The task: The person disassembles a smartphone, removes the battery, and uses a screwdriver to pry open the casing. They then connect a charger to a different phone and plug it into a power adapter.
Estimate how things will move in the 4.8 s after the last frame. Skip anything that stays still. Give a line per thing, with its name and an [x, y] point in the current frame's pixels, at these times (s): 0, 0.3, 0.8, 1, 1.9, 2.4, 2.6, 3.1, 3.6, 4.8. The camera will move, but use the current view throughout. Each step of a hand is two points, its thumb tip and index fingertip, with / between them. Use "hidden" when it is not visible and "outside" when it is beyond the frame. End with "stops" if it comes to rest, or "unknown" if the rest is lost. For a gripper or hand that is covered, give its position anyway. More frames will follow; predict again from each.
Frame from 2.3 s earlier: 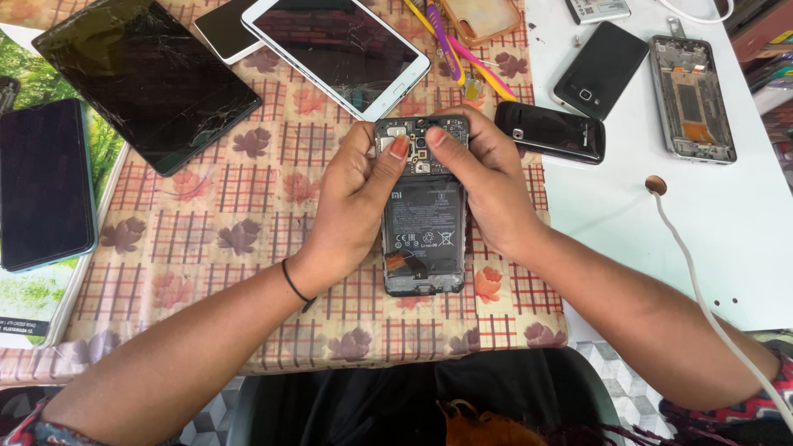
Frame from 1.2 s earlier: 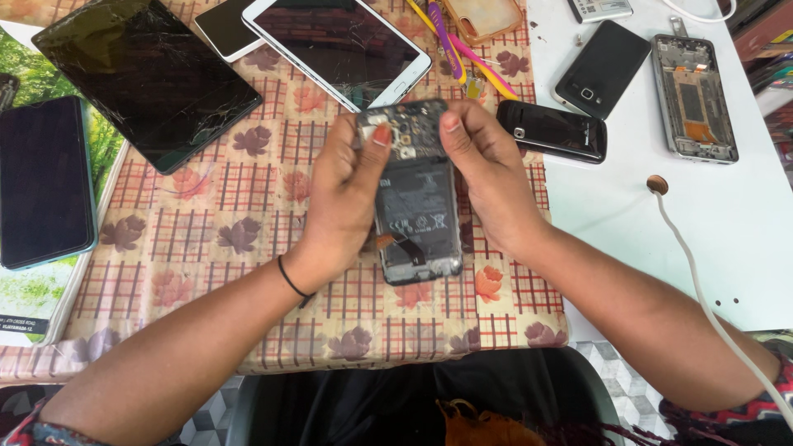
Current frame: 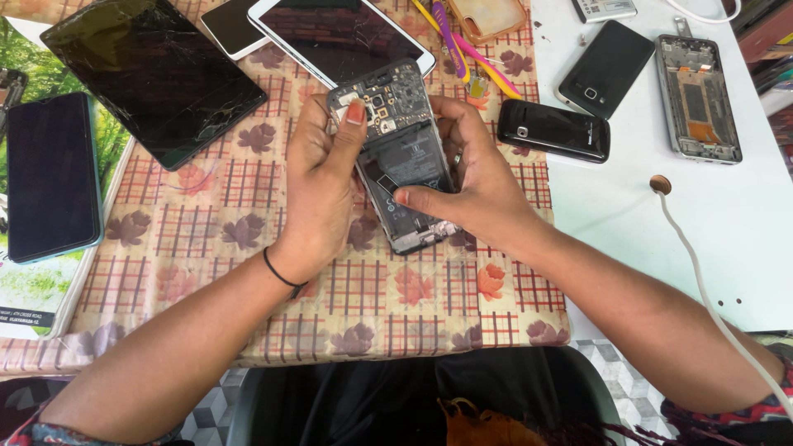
opened smartphone with cracked screen: [396, 156] [418, 181] [432, 200] [432, 200] [427, 182] [404, 162] [403, 162] [391, 152] [393, 158] [389, 160]
left hand: [355, 107]/[365, 87] [384, 126]/[396, 106] [402, 140]/[411, 108] [401, 142]/[411, 111] [400, 142]/[405, 108] [366, 137]/[365, 102] [365, 131]/[361, 94] [346, 114]/[352, 87] [344, 130]/[353, 98] [343, 123]/[352, 93]
right hand: [396, 199]/[420, 101] [400, 199]/[433, 101] [405, 190]/[441, 96] [405, 189]/[439, 97] [433, 162]/[473, 69] [403, 213]/[427, 197] [403, 212]/[427, 181] [407, 214]/[430, 198] [401, 228]/[396, 185] [429, 203]/[429, 207]

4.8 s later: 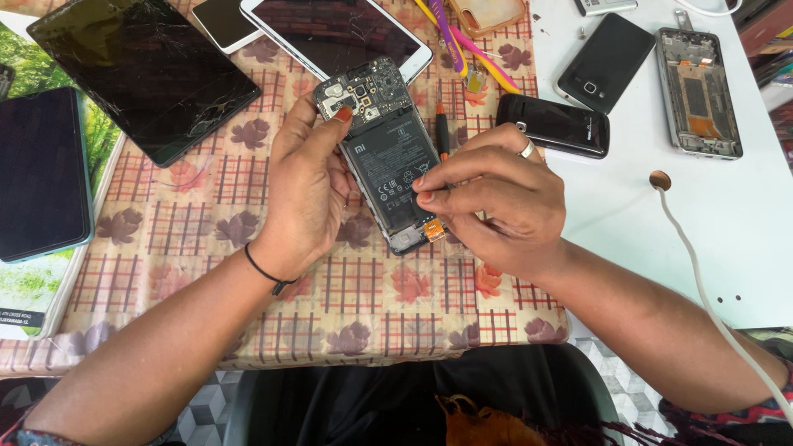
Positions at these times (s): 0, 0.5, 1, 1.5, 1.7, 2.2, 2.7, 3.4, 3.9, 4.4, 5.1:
opened smartphone with cracked screen: [387, 156] [389, 157] [409, 172] [418, 179] [420, 181] [421, 184] [423, 185] [432, 200] [441, 224] [445, 208] [446, 202]
left hand: [339, 119]/[348, 88] [344, 115]/[351, 88] [366, 135]/[371, 107] [378, 143]/[382, 117] [379, 144]/[385, 117] [376, 150]/[386, 117] [385, 151]/[390, 119] [396, 139]/[413, 109] [415, 165]/[424, 139] [408, 155]/[423, 145] [418, 170]/[430, 144]
right hand: [427, 199]/[427, 204] [428, 196]/[430, 202] [429, 180]/[442, 157] [408, 199]/[390, 177] [405, 202]/[390, 170] [401, 204]/[389, 169] [403, 201]/[395, 167] [473, 134]/[463, 101] [441, 134]/[432, 133] [451, 126]/[453, 119] [454, 123]/[457, 114]

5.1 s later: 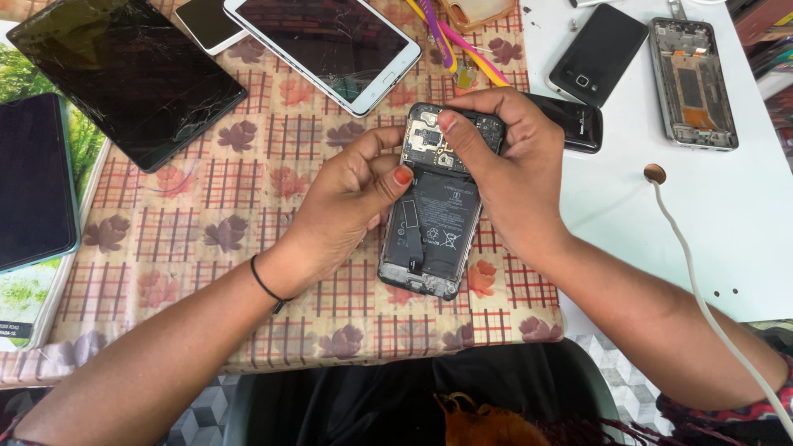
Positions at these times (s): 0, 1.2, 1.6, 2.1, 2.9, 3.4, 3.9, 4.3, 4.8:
left hand: [409, 169]/[421, 141] [403, 168]/[400, 149] [399, 167]/[393, 152] [389, 166]/[385, 148] [393, 173]/[392, 148] [390, 163]/[398, 150] [395, 159]/[399, 157] [395, 162]/[397, 155] [396, 155]/[402, 153]
right hand: [443, 120]/[447, 111] [423, 155]/[435, 113] [424, 158]/[429, 109] [401, 186]/[418, 105] [420, 176]/[433, 99] [421, 169]/[433, 106] [419, 168]/[431, 111] [420, 169]/[432, 112] [418, 162]/[430, 108]

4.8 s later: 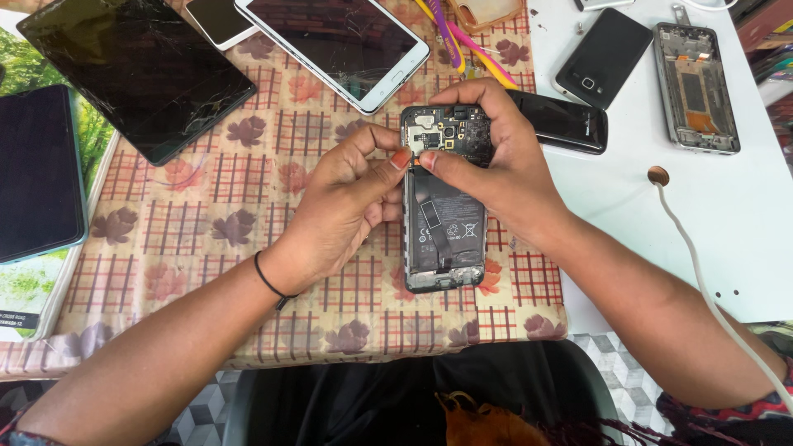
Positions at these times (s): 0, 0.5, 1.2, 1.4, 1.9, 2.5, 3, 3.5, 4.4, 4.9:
opened smartphone with cracked screen: [445, 198] [449, 200] [449, 202] [449, 200] [439, 194] [429, 189] [429, 190] [441, 214] [433, 201] [367, 122]
left hand: [404, 153]/[408, 152] [405, 159]/[406, 157] [404, 162]/[409, 158] [405, 161]/[411, 156] [409, 157]/[406, 144] [398, 149]/[393, 139] [397, 151]/[393, 142] [412, 175]/[409, 161] [400, 163]/[399, 152] [310, 100]/[312, 87]
right hand: [425, 160]/[437, 107] [428, 164]/[442, 115] [425, 163]/[440, 118] [424, 161]/[440, 116] [430, 126]/[431, 93] [458, 100]/[443, 124] [456, 101]/[440, 120] [432, 137]/[430, 114] [473, 92]/[440, 98] [418, 152]/[409, 125]

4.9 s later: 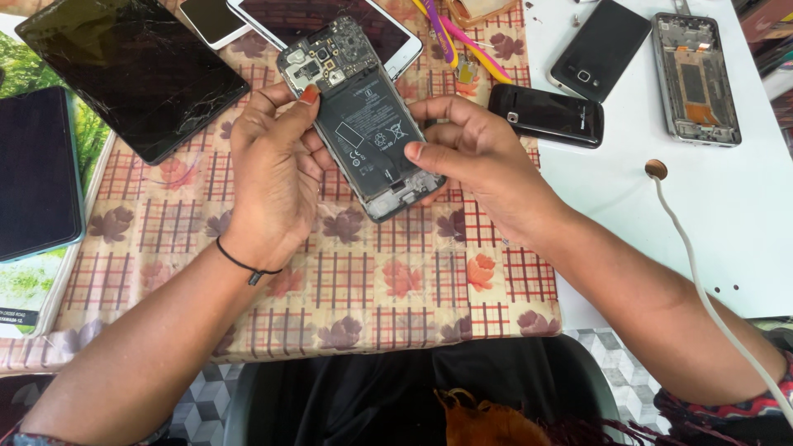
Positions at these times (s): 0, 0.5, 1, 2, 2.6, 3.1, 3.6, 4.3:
opened smartphone with cracked screen: [362, 119] [359, 111] [359, 113] [402, 121] [452, 104] [447, 115] [432, 117] [389, 146]
left hand: [304, 98]/[306, 85] [305, 92]/[307, 85] [301, 95]/[300, 87] [344, 118]/[354, 99] [332, 118]/[363, 113] [352, 133]/[385, 91] [378, 131]/[389, 102] [358, 128]/[360, 102]
right hand: [412, 149]/[403, 121] [416, 148]/[410, 109] [418, 140]/[412, 100] [396, 194]/[365, 112] [497, 95]/[437, 43] [511, 83]/[419, 93] [490, 108]/[424, 66] [444, 157]/[399, 116]

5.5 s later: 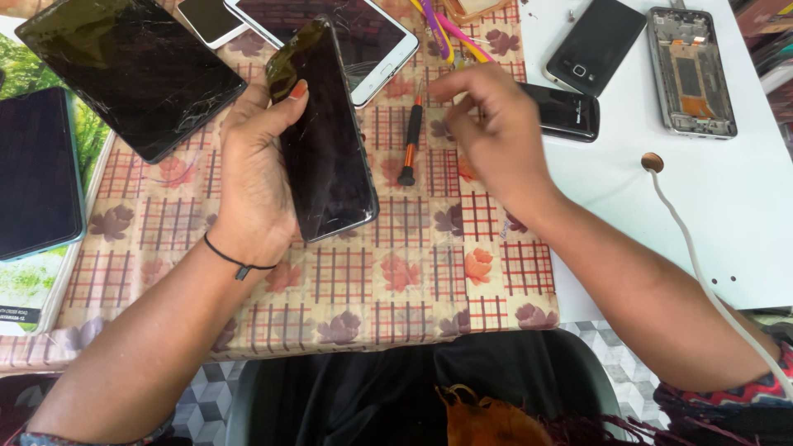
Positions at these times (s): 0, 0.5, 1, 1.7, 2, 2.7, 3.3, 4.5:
opened smartphone with cracked screen: [322, 133] [338, 147] [346, 155] [351, 162] [352, 165] [353, 169] stops
orange and black screwdriver: [413, 134] [449, 95] [441, 102] [481, 92] [484, 95] [486, 101] [484, 105] [485, 109]
left hand: [300, 94]/[308, 56] [323, 109]/[326, 58] [334, 116]/[329, 62] [338, 123]/[340, 74] [337, 130]/[338, 73] [340, 129]/[341, 71] [342, 134]/[349, 80] [347, 128]/[356, 83]
right hand: [445, 107]/[428, 84] [447, 90]/[456, 80] [420, 141]/[439, 113] [463, 94]/[459, 84] [466, 98]/[462, 92] [465, 108]/[462, 94] [464, 108]/[464, 100] [462, 113]/[464, 106]

